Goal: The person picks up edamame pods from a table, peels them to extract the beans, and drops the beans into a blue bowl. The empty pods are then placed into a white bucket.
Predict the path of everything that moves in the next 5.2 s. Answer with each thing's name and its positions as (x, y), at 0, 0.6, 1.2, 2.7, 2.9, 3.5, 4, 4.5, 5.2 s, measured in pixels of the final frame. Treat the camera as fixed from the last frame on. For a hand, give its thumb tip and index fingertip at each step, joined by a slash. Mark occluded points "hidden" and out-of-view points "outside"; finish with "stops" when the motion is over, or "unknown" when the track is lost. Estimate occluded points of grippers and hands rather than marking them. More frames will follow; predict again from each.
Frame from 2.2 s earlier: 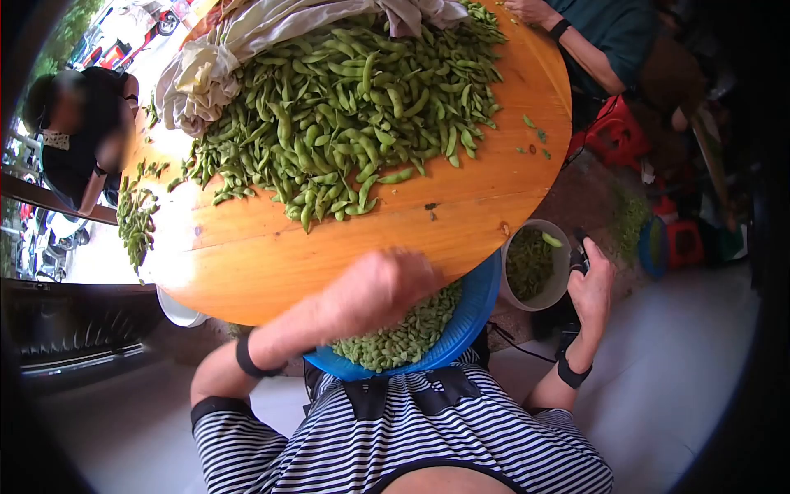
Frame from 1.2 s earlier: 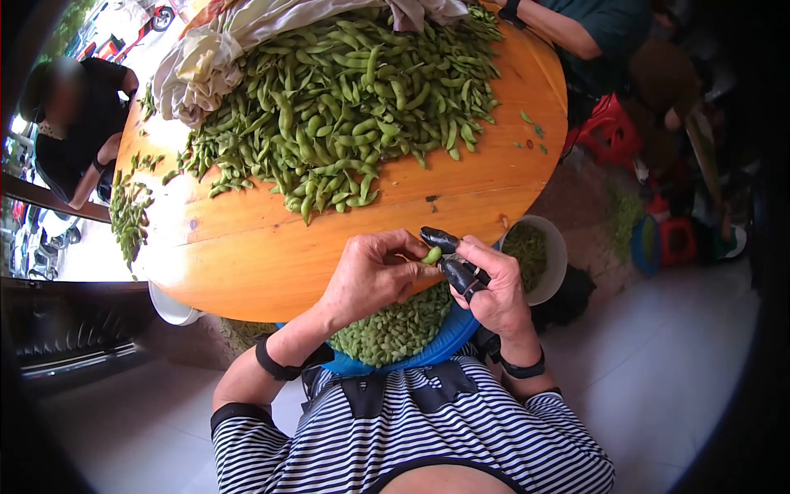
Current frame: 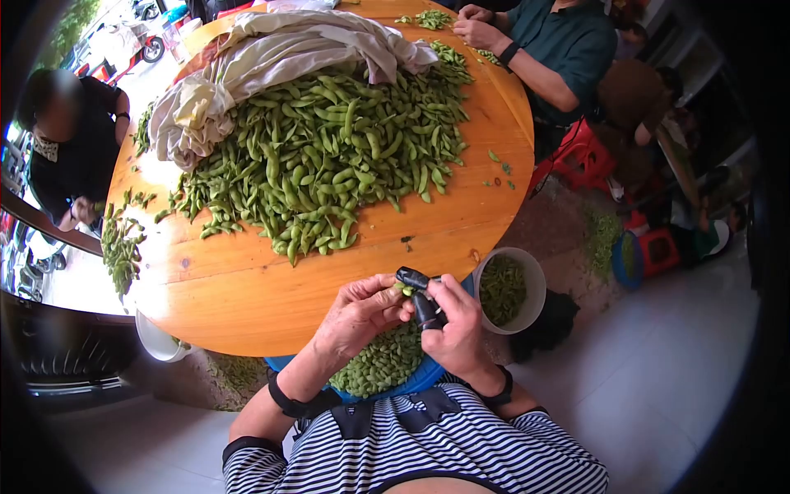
left hand: (396, 288)/(407, 288) (404, 292)/(418, 276) (343, 240)/(357, 229) (401, 293)/(393, 297) (410, 296)/(399, 293) (412, 298)/(409, 278) (399, 299)/(414, 283) (411, 291)/(425, 279) (408, 288)/(426, 280)
right hand: (431, 315)/(424, 286) (435, 319)/(430, 286) (549, 290)/(553, 259) (446, 301)/(423, 295) (441, 310)/(421, 304) (440, 319)/(424, 293) (433, 322)/(420, 295) (422, 311)/(427, 286) (439, 317)/(430, 285)

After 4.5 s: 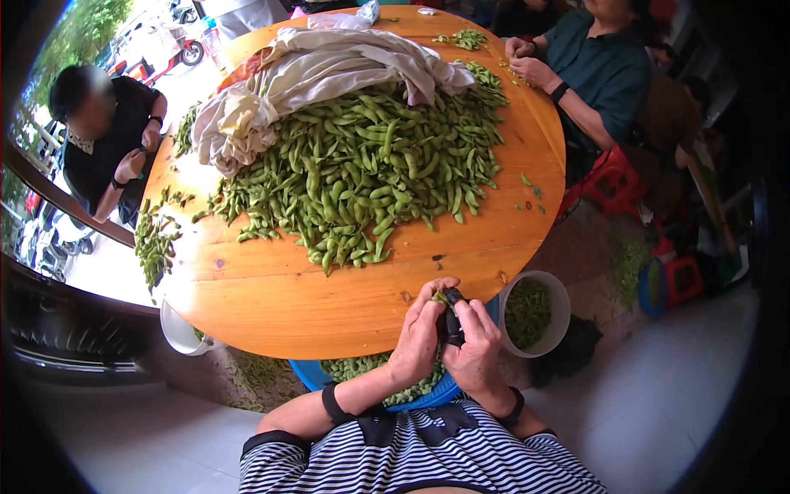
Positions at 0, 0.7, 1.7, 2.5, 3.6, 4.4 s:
green edamame pod: (439, 299) (434, 302) (456, 309) hidden hidden hidden
left hand: (438, 308)/(452, 297) (435, 305)/(453, 297) (432, 335)/(455, 324) (376, 242)/(373, 237) (434, 302)/(435, 299) (448, 316)/(447, 307)
right hand: (447, 328)/(453, 304) (463, 334)/(456, 302) (481, 330)/(466, 314) (554, 314)/(556, 285) (469, 326)/(456, 297) (470, 323)/(450, 302)

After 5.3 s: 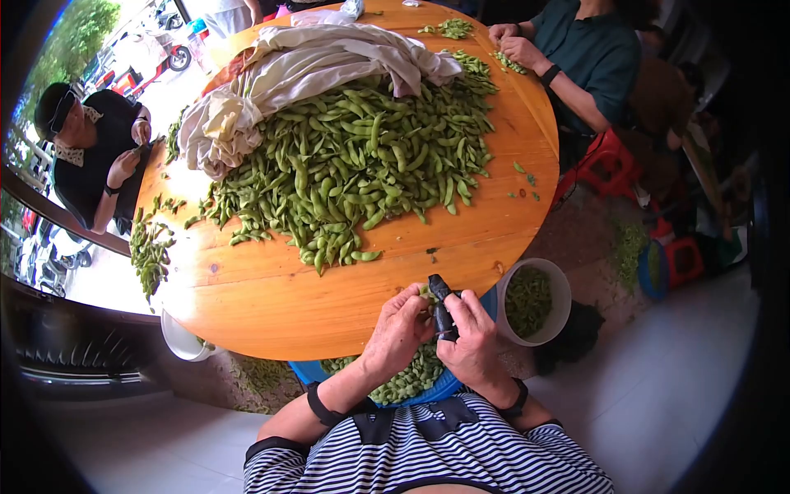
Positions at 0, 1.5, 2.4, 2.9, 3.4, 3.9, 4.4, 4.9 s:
green edamame pod: (426, 294) (524, 283) hidden hidden hidden hidden hidden hidden
green edamame pod: hidden hidden hidden (396, 259) (434, 295) (438, 301) (444, 312) (441, 314)
left hand: (426, 294)/(438, 292) (443, 355)/(459, 347) (362, 229)/(371, 208) (388, 259)/(389, 253) (422, 317)/(421, 299) (422, 320)/(423, 306) (433, 332)/(425, 320) (436, 316)/(433, 299)
right hand: (446, 318)/(444, 296) (550, 304)/(538, 291) (553, 300)/(552, 274) (514, 319)/(485, 295) (466, 312)/(443, 289) (472, 317)/(445, 300) (472, 316)/(448, 311) (467, 336)/(452, 313)

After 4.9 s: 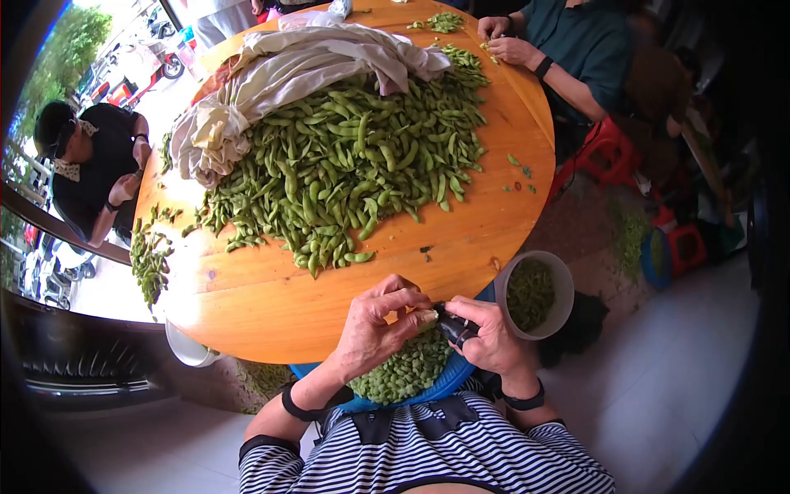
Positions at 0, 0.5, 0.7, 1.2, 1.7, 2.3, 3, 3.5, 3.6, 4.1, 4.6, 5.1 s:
green edamame pod: (434, 314) (426, 341) (429, 316) (429, 300) (424, 296) (429, 294) (435, 296) (434, 296) (429, 299) (441, 298) (434, 311) (552, 279)
left hand: (429, 316)/(426, 300) (429, 329)/(428, 324) (440, 330)/(426, 315) (425, 305)/(436, 297) (422, 302)/(437, 288) (427, 299)/(444, 289) (423, 298)/(435, 303) (427, 303)/(431, 313) (431, 303)/(437, 309) (427, 297)/(437, 306) (432, 311)/(440, 306) (426, 381)/(434, 372)
right hand: (462, 336)/(446, 313) (464, 352)/(441, 345) (460, 339)/(443, 321) (454, 333)/(444, 302) (434, 332)/(436, 301) (450, 323)/(449, 295) (462, 322)/(448, 304) (467, 308)/(448, 282) (463, 307)/(448, 286) (463, 304)/(448, 285) (461, 322)/(449, 302) (576, 291)/(574, 267)

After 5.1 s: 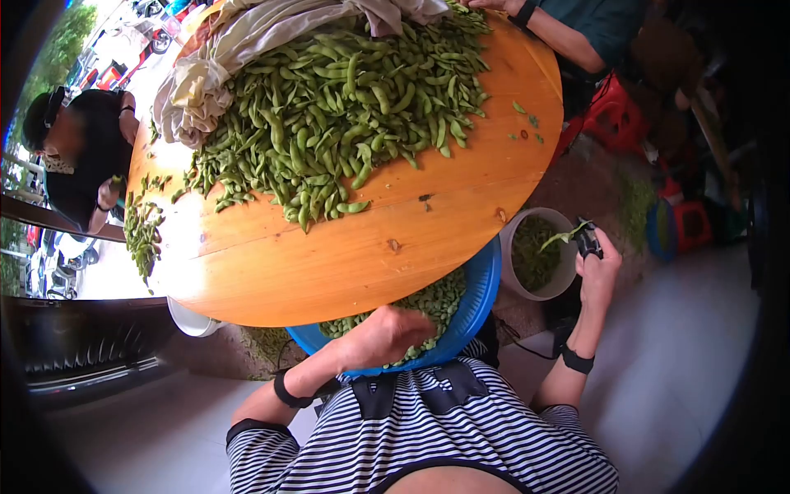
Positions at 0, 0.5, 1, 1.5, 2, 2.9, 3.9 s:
green edamame pod: (353, 207) (355, 206) (423, 255) (428, 259) (444, 253) (441, 251) (418, 255)
left hand: (427, 344)/(435, 334) (340, 216)/(351, 199) (411, 263)/(413, 255) (424, 264)/(419, 267) (423, 255)/(431, 261) (428, 245)/(438, 249) (421, 261)/(433, 249)
right hand: (586, 251)/(585, 225) (568, 250)/(565, 221) (457, 283)/(436, 251) (455, 278)/(438, 255) (474, 262)/(453, 256) (475, 270)/(450, 252) (451, 287)/(440, 252)

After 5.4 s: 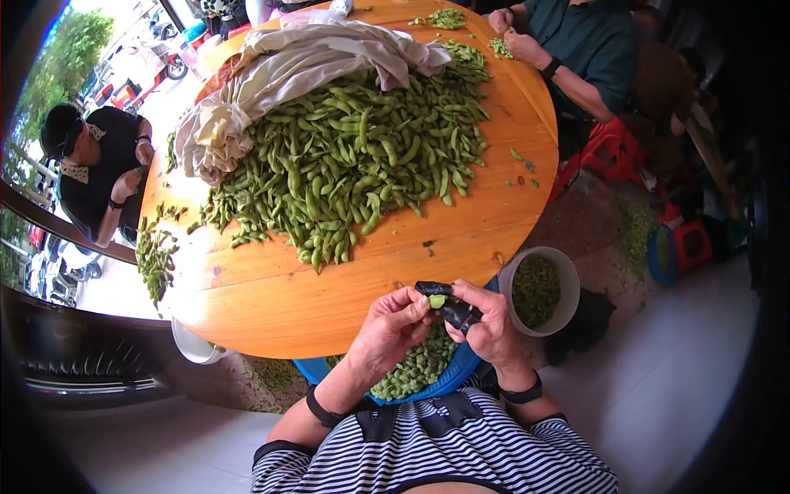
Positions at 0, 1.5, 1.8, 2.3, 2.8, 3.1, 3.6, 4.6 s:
green edamame pod: (436, 300) (420, 297) (419, 299) (550, 267) hidden hidden hidden hidden
green edamame pod: (370, 222) (370, 222) (370, 222) (370, 222) (379, 230) (384, 234) (440, 280) (458, 299)
left hand: (424, 302)/(424, 306) (415, 306)/(419, 295) (420, 303)/(430, 303) (414, 328)/(422, 323) (363, 234)/(360, 228) (369, 243)/(369, 236) (425, 291)/(423, 286) (438, 302)/(443, 303)
right hand: (459, 321)/(438, 300) (456, 320)/(442, 297) (446, 319)/(439, 295) (566, 296)/(565, 265) (509, 304)/(490, 270) (486, 308)/(462, 275) (472, 304)/(444, 286) (486, 298)/(466, 289)

